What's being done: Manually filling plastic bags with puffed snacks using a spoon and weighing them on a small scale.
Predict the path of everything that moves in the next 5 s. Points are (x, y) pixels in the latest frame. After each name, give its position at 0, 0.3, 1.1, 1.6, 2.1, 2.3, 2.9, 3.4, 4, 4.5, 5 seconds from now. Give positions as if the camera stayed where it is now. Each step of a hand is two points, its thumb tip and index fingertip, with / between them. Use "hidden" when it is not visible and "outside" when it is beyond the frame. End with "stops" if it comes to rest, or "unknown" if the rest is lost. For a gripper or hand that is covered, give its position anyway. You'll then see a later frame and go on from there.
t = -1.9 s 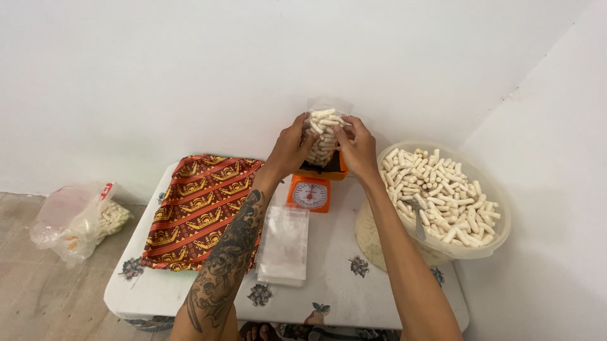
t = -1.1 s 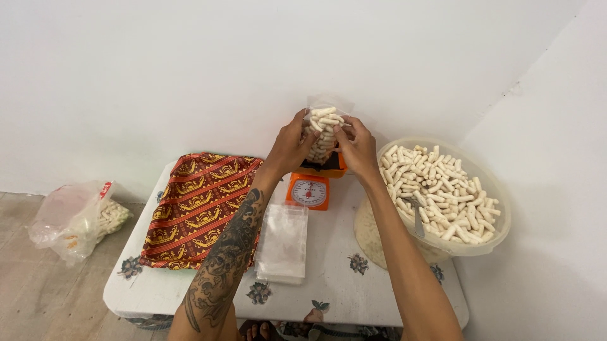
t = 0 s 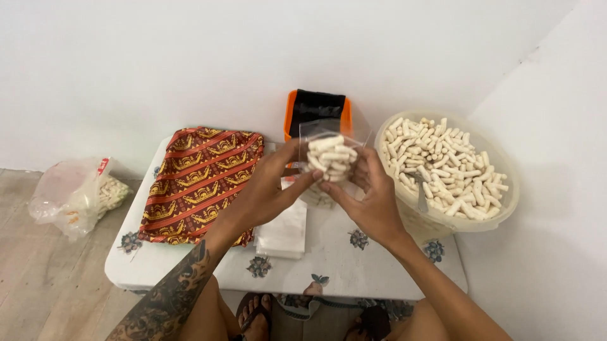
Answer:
clear bag filled with puffed snacks: (331, 159) (324, 198) (323, 204) (317, 213) (326, 215) (329, 223) (339, 216) (325, 223) (324, 225) stops
left hand: (319, 175)/(323, 140) (327, 195)/(325, 158) (333, 190)/(332, 184) (334, 193)/(329, 188) (341, 203)/(343, 199) (343, 209)/(345, 205) (339, 214)/(345, 197) (330, 217)/(337, 195) (332, 221)/(338, 204) (330, 217)/(335, 210) (330, 217)/(335, 212)
right hand: (322, 188)/(346, 144) (320, 218)/(334, 179) (319, 218)/(327, 181) (334, 200)/(332, 185) (347, 203)/(340, 194) (350, 210)/(343, 198) (355, 212)/(349, 201) (344, 213)/(339, 203) (342, 221)/(335, 218) (341, 220)/(340, 203) (344, 218)/(341, 207)

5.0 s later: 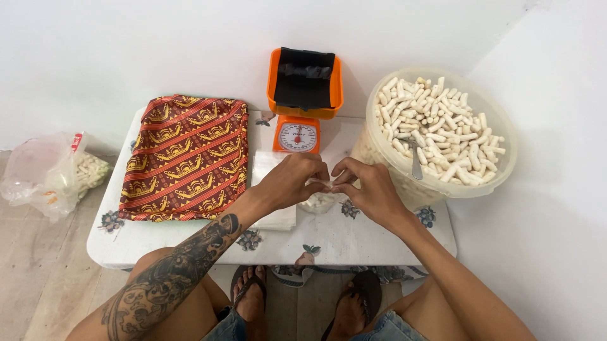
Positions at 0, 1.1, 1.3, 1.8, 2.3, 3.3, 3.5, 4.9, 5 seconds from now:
clear bag filled with puffed snacks: (318, 199) (316, 195) (316, 196) (317, 185) (314, 186) (313, 182) (315, 182) (306, 177) (306, 177)
left hand: (321, 188)/(326, 183) (319, 182)/(322, 179) (319, 184)/(321, 176) (320, 168)/(324, 167) (318, 165)/(319, 160) (323, 160)/(318, 157) (326, 160)/(322, 155) (315, 150)/(314, 149) (316, 150)/(313, 148)
right hand: (336, 188)/(332, 177) (332, 182)/(326, 171) (331, 180)/(326, 170) (333, 172)/(331, 153) (325, 162)/(324, 159) (324, 157)/(324, 154) (327, 156)/(328, 154) (331, 149)/(328, 148) (330, 149)/(330, 147)

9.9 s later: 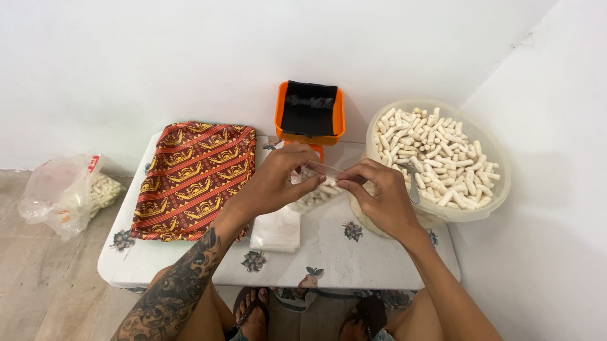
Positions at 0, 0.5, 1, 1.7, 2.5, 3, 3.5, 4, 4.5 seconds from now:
clear bag filled with puffed snacks: (316, 191) (315, 193) (318, 195) (317, 183) (317, 187) (320, 181) (326, 160) (301, 142) (207, 104)
left hand: (320, 178)/(323, 174) (329, 183)/(330, 178) (329, 170)/(327, 165) (334, 199)/(333, 170) (340, 198)/(336, 181) (336, 207)/(329, 185) (336, 183)/(328, 151) (294, 159)/(288, 138) (200, 113)/(191, 107)
right hand: (339, 182)/(337, 179) (337, 183)/(335, 179) (346, 174)/(346, 175) (343, 170)/(342, 171) (344, 169)/(342, 171) (343, 167)/(345, 168) (335, 175)/(332, 153) (291, 177)/(304, 149) (199, 125)/(220, 107)

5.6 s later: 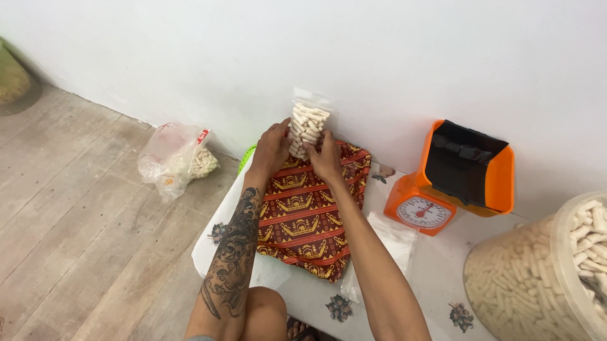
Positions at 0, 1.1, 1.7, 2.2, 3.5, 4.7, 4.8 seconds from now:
clear bag filled with puffed snacks: (307, 125) (300, 124) (292, 120) stops
empty clear plastic bag: hidden hidden (371, 253) (371, 253) (377, 251) (416, 271) (427, 280)
left hand: (290, 140)/(290, 119) (284, 131)/(280, 113) (325, 169)/(322, 178) (376, 232)/(378, 200) (381, 209)/(386, 202) (425, 233)/(434, 219) (447, 259)/(460, 236)
right hand: (302, 142)/(315, 135) (306, 141)/(324, 131) (338, 188)/(338, 195) (428, 248)/(415, 248) (397, 296)/(408, 297) (463, 290)/(455, 251) (468, 285)/(461, 251)

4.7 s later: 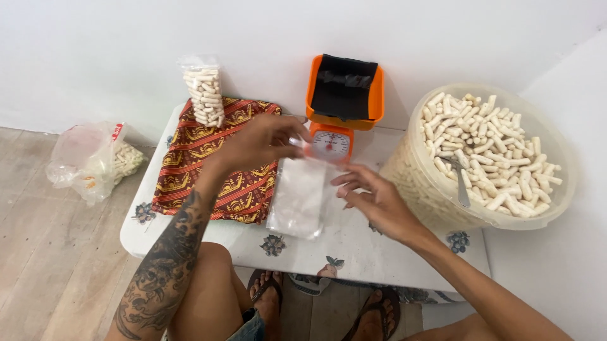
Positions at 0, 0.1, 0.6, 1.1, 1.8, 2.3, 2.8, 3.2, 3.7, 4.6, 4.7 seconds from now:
empty clear plastic bag: (303, 189) (313, 194) (353, 169) (351, 165) (348, 181) (352, 170) (351, 167) (344, 158) (346, 157) (355, 168) (349, 163)
left hand: (304, 155)/(310, 141) (325, 171)/(332, 150) (375, 180)/(363, 167) (363, 179)/(354, 167) (356, 197)/(345, 195) (362, 190)/(351, 167) (355, 181)/(353, 179) (356, 183)/(353, 182) (356, 190)/(355, 178) (361, 193)/(344, 192) (359, 199)/(343, 194)
right hand: (346, 195)/(340, 167) (345, 188)/(341, 164) (355, 191)/(362, 146) (366, 179)/(353, 149) (353, 188)/(340, 182) (355, 183)/(342, 187) (355, 173)/(347, 183) (354, 170)/(350, 186) (360, 170)/(355, 188) (358, 183)/(351, 197) (361, 186)/(354, 200)

